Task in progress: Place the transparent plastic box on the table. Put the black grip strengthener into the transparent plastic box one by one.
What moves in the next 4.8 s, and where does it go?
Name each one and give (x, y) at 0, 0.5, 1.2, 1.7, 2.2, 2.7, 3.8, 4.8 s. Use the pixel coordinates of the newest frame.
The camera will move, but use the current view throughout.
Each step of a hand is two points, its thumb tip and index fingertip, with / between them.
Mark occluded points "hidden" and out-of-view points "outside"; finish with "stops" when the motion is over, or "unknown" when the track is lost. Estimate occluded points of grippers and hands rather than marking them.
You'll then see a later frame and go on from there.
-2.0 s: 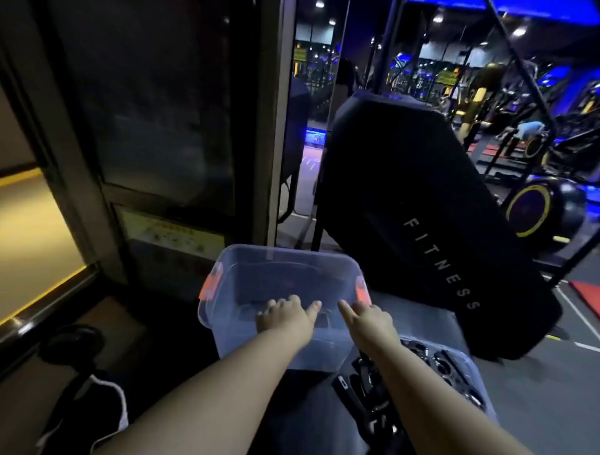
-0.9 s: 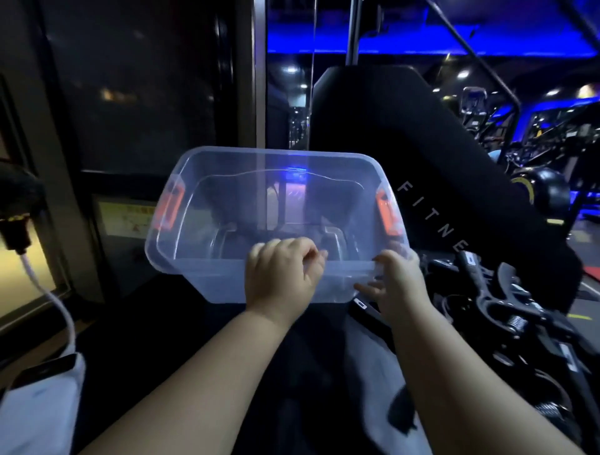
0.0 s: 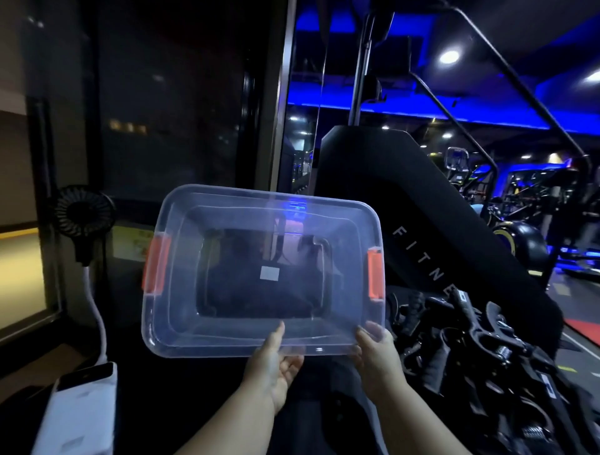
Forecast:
black grip strengthener: (483, 328) (483, 328) (483, 328) (483, 328) (483, 328) (483, 328) (375, 278) (329, 299)
left hand: (286, 322)/(290, 334) (290, 328)/(294, 335) (274, 342)/(267, 356) (284, 344)/(270, 356) (290, 344)/(291, 357) (292, 344)/(292, 362) (284, 346)/(285, 355) (283, 344)/(282, 355)
right hand: (354, 329)/(356, 324) (355, 344)/(372, 325) (363, 350)/(366, 336) (370, 345)/(395, 315) (376, 345)/(389, 310) (451, 336)/(476, 314) (374, 299)/(379, 291) (326, 289)/(339, 272)

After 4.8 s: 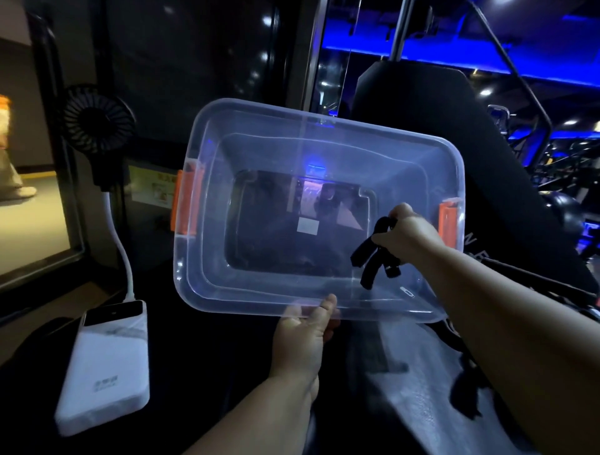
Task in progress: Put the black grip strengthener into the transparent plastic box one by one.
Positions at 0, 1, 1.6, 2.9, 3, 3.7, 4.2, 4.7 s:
transparent plastic box with orange latches: (314, 216) (315, 217) (317, 223) (338, 259) (338, 260) (331, 255) stops
black grip strengthener: (377, 251) (371, 256) (372, 257) (391, 266) stops
black grip strengthener: hidden hidden hidden (588, 297) (588, 297) (588, 297) (555, 283) (548, 282)
left hand: (330, 296)/(326, 307) (331, 299)/(327, 312) (333, 306)/(331, 318) (385, 361)/(372, 367) (388, 363)/(374, 367) (385, 364)/(371, 355) (386, 369)/(373, 365) (385, 369)/(372, 371)
right hand: (374, 240)/(390, 223) (380, 231)/(378, 222) (364, 267)/(381, 216) (501, 349)/(510, 334) (527, 365)/(543, 350) (597, 326)/outside (554, 285)/(557, 278) (534, 282)/(544, 276)

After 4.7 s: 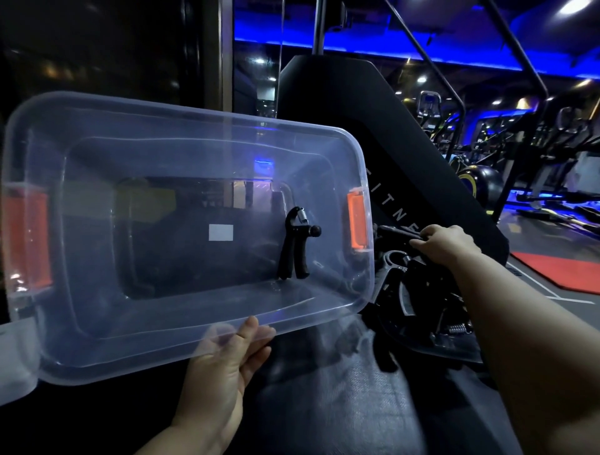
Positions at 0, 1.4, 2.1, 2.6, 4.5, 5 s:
black grip strengthener: (411, 235) (329, 274) (305, 253) (305, 262) hidden hidden
right hand: (409, 239)/(420, 233) (338, 284)/(330, 303) (305, 259)/(306, 279) (288, 257)/(303, 274) unknown

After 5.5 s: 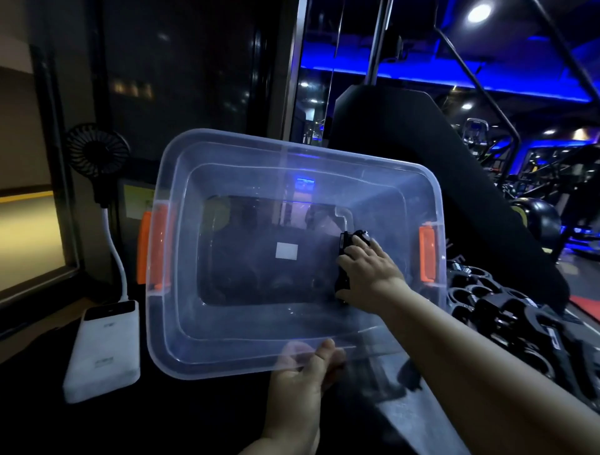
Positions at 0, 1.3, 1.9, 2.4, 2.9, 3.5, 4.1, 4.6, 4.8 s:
black grip strengthener: outside outside outside outside outside (506, 403) (489, 406) (478, 412) (470, 417)

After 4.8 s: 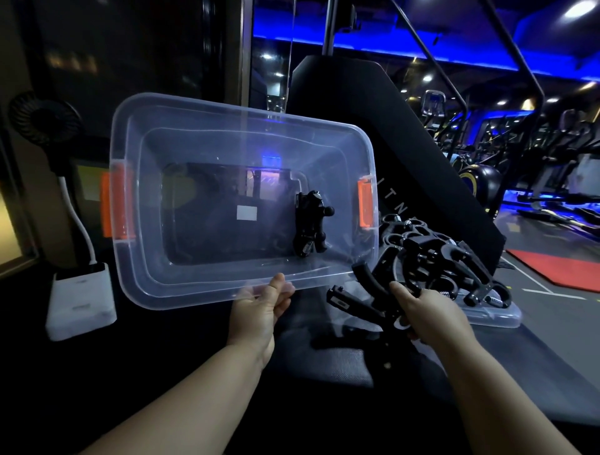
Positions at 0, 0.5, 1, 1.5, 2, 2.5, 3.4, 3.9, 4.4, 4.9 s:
black grip strengthener: (373, 302) (370, 278) (311, 240) (290, 234) (291, 228) (291, 228) (292, 224) stops
right hand: (393, 281)/(404, 321) (385, 253)/(403, 263) (320, 230)/(322, 224) (293, 226)/(289, 224) (290, 241)/(291, 221) (289, 243)/(289, 227) (288, 238)/(290, 209) (340, 250)/(346, 240) (373, 272)/(391, 259) (384, 267)/(407, 256)

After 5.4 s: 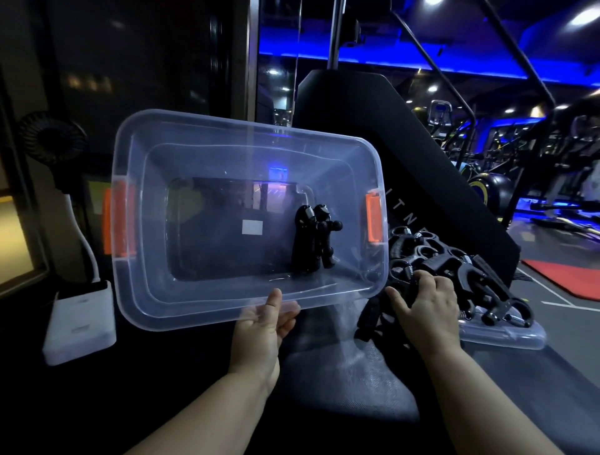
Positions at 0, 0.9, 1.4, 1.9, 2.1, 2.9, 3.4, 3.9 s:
black grip strengthener: (382, 310) (382, 330) (367, 350) (363, 355) (363, 356) (385, 304) (375, 299) (365, 265)
right hand: (389, 289)/(418, 273) (386, 319)/(400, 309) (380, 344)/(379, 321) (371, 398)/(363, 326) (361, 383)/(360, 323) (420, 267)/(379, 312) (370, 311)/(382, 313) (358, 283)/(360, 271)

